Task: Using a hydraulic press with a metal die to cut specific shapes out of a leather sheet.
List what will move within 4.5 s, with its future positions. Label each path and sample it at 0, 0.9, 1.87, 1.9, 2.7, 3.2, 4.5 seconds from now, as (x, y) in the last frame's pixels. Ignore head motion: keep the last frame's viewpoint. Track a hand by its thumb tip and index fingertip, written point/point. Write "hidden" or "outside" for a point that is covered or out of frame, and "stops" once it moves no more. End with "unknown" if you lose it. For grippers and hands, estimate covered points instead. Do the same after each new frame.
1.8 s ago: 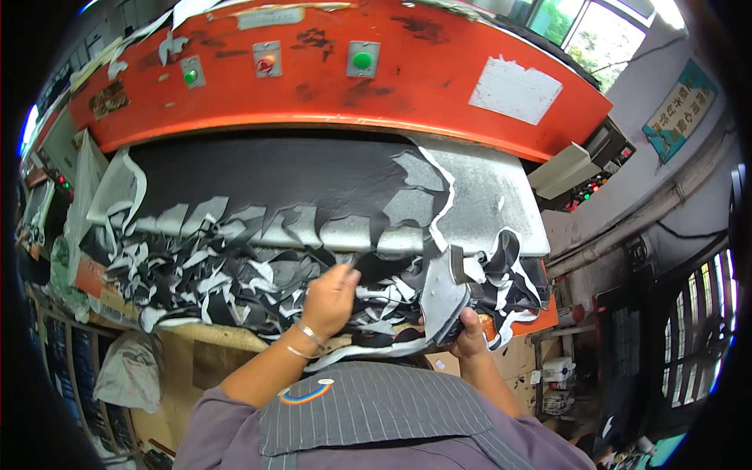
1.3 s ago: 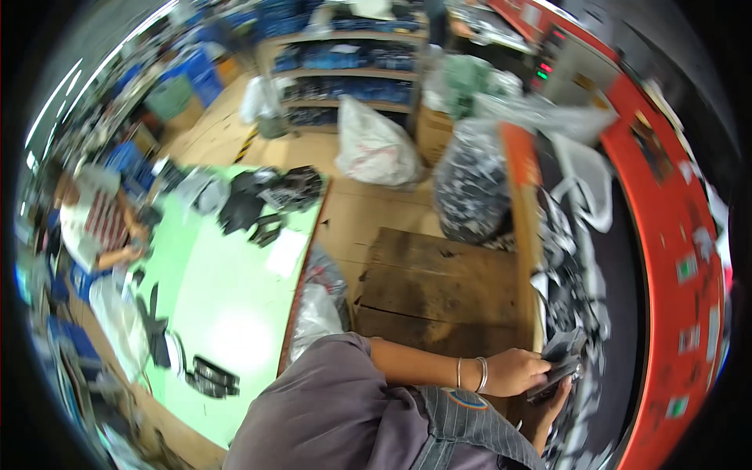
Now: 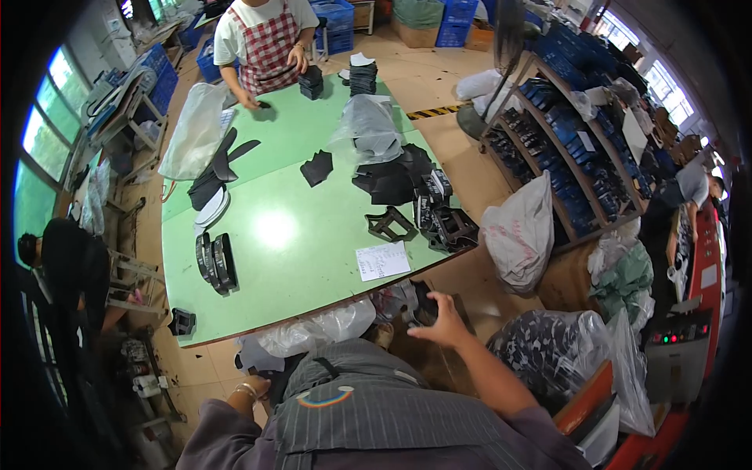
dark metal cutting die: (423, 303) (399, 223) (370, 212) stops
metal cutting die with crossbars: (181, 321) (181, 321) (168, 299) (168, 298) (204, 383) (237, 388) (243, 388)
cut leather piece, black with grey back: hidden hidden hidden hidden hidden (291, 391) (259, 333)
left hand: (270, 384)/(267, 388) (302, 430)/(300, 427) (195, 326)/(175, 305) (195, 325)/(176, 306) (245, 375)/(258, 379) (264, 365)/(277, 364) (233, 317)/(247, 326)
right hand: (411, 334)/(432, 294) (414, 242)/(400, 204) (321, 361)/(335, 337) (323, 357)/(338, 333) (248, 364)/(254, 355) (287, 383)/(282, 372) (293, 373)/(296, 361)

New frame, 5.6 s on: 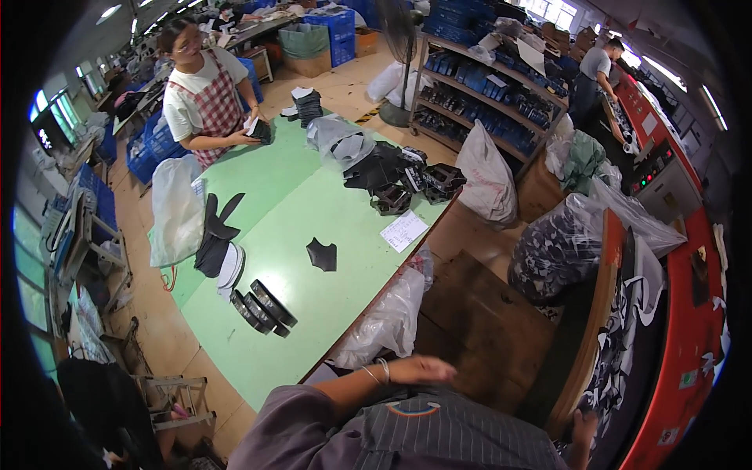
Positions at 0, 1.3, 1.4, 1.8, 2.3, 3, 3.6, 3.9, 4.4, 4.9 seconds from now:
metal cutting die with crossbars: hidden (592, 410) (596, 412) (605, 456) (595, 459) stops
left hand: (443, 375)/(452, 375) (612, 387)/(622, 387) (593, 384)/(598, 387) (597, 350)/(597, 364) (626, 364)/(624, 367) (594, 444)/(602, 442) (597, 440)/(608, 439) (598, 440)/(609, 438) (594, 447)/(609, 444) (593, 448)/(606, 443)
right hand: (580, 415)/(585, 419) (586, 412)/(586, 414) (591, 414)/(590, 417) (596, 463)/(601, 463) (582, 466)/(589, 465) (602, 462)/(613, 458) (595, 469)/outside outside (583, 465)/outside (584, 464)/outside

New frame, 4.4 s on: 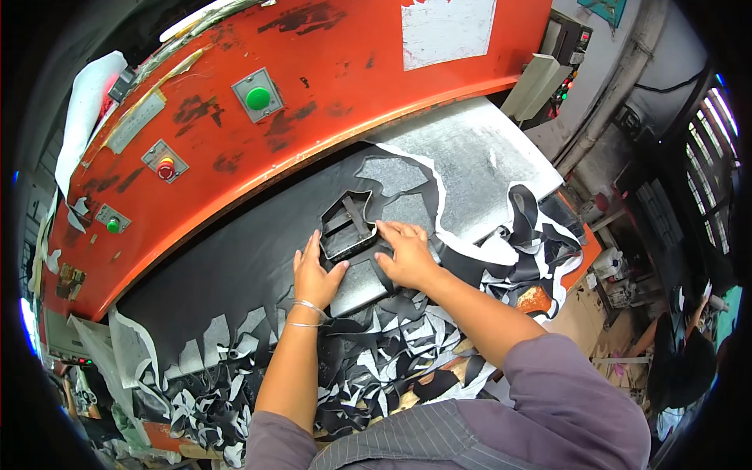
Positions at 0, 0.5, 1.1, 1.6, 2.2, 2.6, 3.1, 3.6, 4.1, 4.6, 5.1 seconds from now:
metal cutting die with crossbars: (348, 226) (349, 231) (351, 259) (289, 286) (156, 356) (157, 352) (157, 353) (158, 351) (159, 353) (159, 346) hidden
large black leather sheet: (253, 261) (253, 261) (253, 261) (253, 261) (253, 261) (253, 261) (253, 261) (253, 261) (253, 261) (261, 281) (224, 292)
sliding press bed with white cutting board: (317, 282) (317, 282) (317, 282) (317, 282) (317, 282) (317, 282) (317, 282) (317, 282) (317, 282) (293, 309) (259, 339)
left hand: (344, 265)/(315, 231) (348, 271)/(319, 244) (315, 429)/(285, 404) (164, 370)/(161, 360) (172, 369)/(156, 354) (172, 363)/(160, 348) (170, 364)/(154, 349) (170, 363)/(158, 349) (169, 358)/(156, 343) (170, 358)/(154, 339) (145, 384)/(148, 377)
right hand: (379, 255)/(382, 221) (379, 257)/(385, 224) (397, 281)/(398, 256) (329, 277)/(349, 268) (183, 369)/(175, 349) (186, 369)/(176, 346) (190, 368)/(175, 336) (189, 364)/(176, 342) (189, 363)/(175, 342) (187, 363)/(174, 337) (270, 279)/(327, 217)

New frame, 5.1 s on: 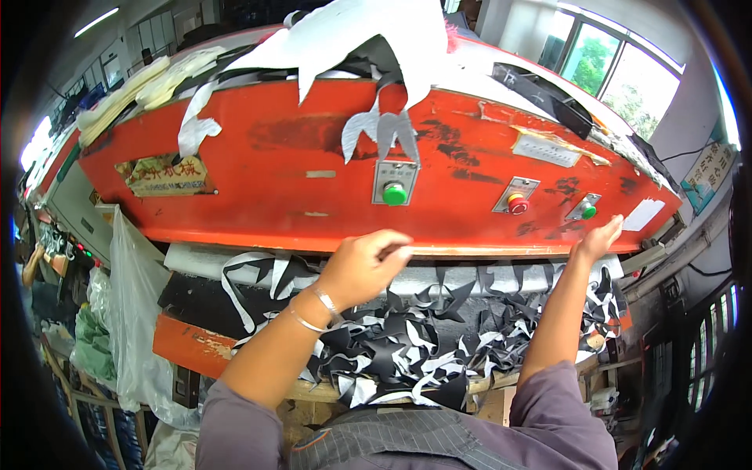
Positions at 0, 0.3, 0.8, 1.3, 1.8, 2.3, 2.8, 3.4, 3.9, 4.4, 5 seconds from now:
metal cutting die with crossbars: hidden hidden hidden (306, 258) (290, 246) (300, 310) (289, 323) (290, 332) (302, 346) (292, 328) (320, 240)
sliding press bed with white cutting board: (417, 278) (417, 278) (417, 278) (389, 279) (395, 273) stops
left hand: (407, 251)/(405, 247) (420, 277)/(394, 285) (309, 390)/(296, 389) (305, 348)/(297, 350) (303, 290)/(297, 254) (297, 316)/(301, 291) (278, 316)/(285, 305) (288, 335)/(294, 315) (299, 340)/(305, 328) (303, 342)/(303, 323) (292, 350)/(285, 331)
right hand: (616, 215)/(615, 209) (615, 225)/(623, 223) (375, 412)/(379, 399) (328, 333)/(346, 314) (286, 267)/(297, 237) (302, 305)/(296, 286) (290, 317)/(285, 297) (290, 333)/(290, 322) (305, 345)/(300, 327) (301, 350)/(300, 327) (335, 265)/(322, 216)

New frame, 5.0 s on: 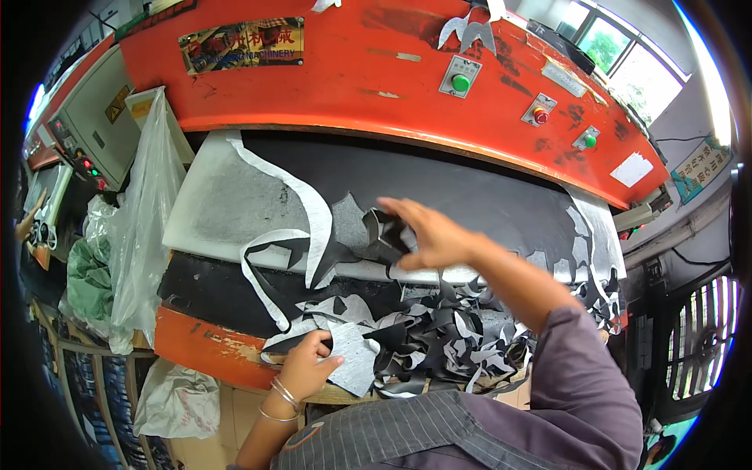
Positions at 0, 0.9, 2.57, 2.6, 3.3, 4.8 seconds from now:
metal cutting die with crossbars: (389, 235) (361, 173) hidden hidden hidden (437, 234)
left hand: (341, 362)/(328, 339) (334, 202)/(319, 170) (431, 413)/(418, 414) (432, 420)/(419, 422) outside (312, 295)/(301, 267)
right hand: (402, 264)/(382, 202) (364, 210)/(378, 183) (647, 232)/(645, 213) (645, 229)/(642, 207) (381, 279)/(415, 246) (455, 258)/(416, 218)

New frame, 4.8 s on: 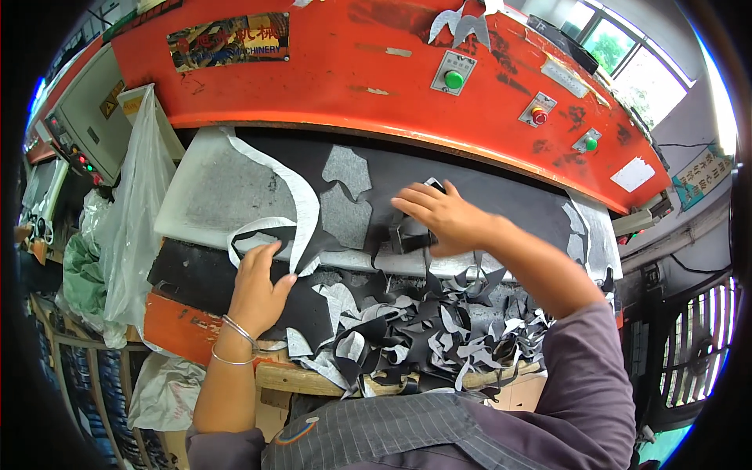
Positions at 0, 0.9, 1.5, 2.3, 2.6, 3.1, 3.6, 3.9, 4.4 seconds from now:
metal cutting die with crossbars: (417, 219) (395, 194) (398, 199) (398, 204) (399, 212) (393, 210) (394, 199) stops
cut leather piece, black with grey back: (303, 310) (291, 300) stops
large black leather sheet: (458, 188) (458, 188) (458, 188) (490, 213) (500, 222) (477, 220) (467, 204) (470, 202) (489, 212)
sliding press bed with white cutting board: (417, 247) (417, 247) (417, 247) (433, 252) (437, 257) (425, 253) (412, 248) (417, 245) (428, 249)
left hand: (288, 277)/(278, 248) (367, 233)/(358, 196) (368, 236)/(358, 198) (373, 238)/(362, 199) (375, 243)/(366, 213) (374, 248)/(367, 232) (376, 239)/(370, 217) stops
right hand: (437, 245)/(396, 202) (401, 239)/(406, 185) (411, 237)/(412, 188) (409, 239)/(417, 188) (407, 243)/(418, 202) (393, 244)/(411, 209) (392, 242)/(411, 208) (394, 238)/(411, 206) (411, 233)/(416, 197)

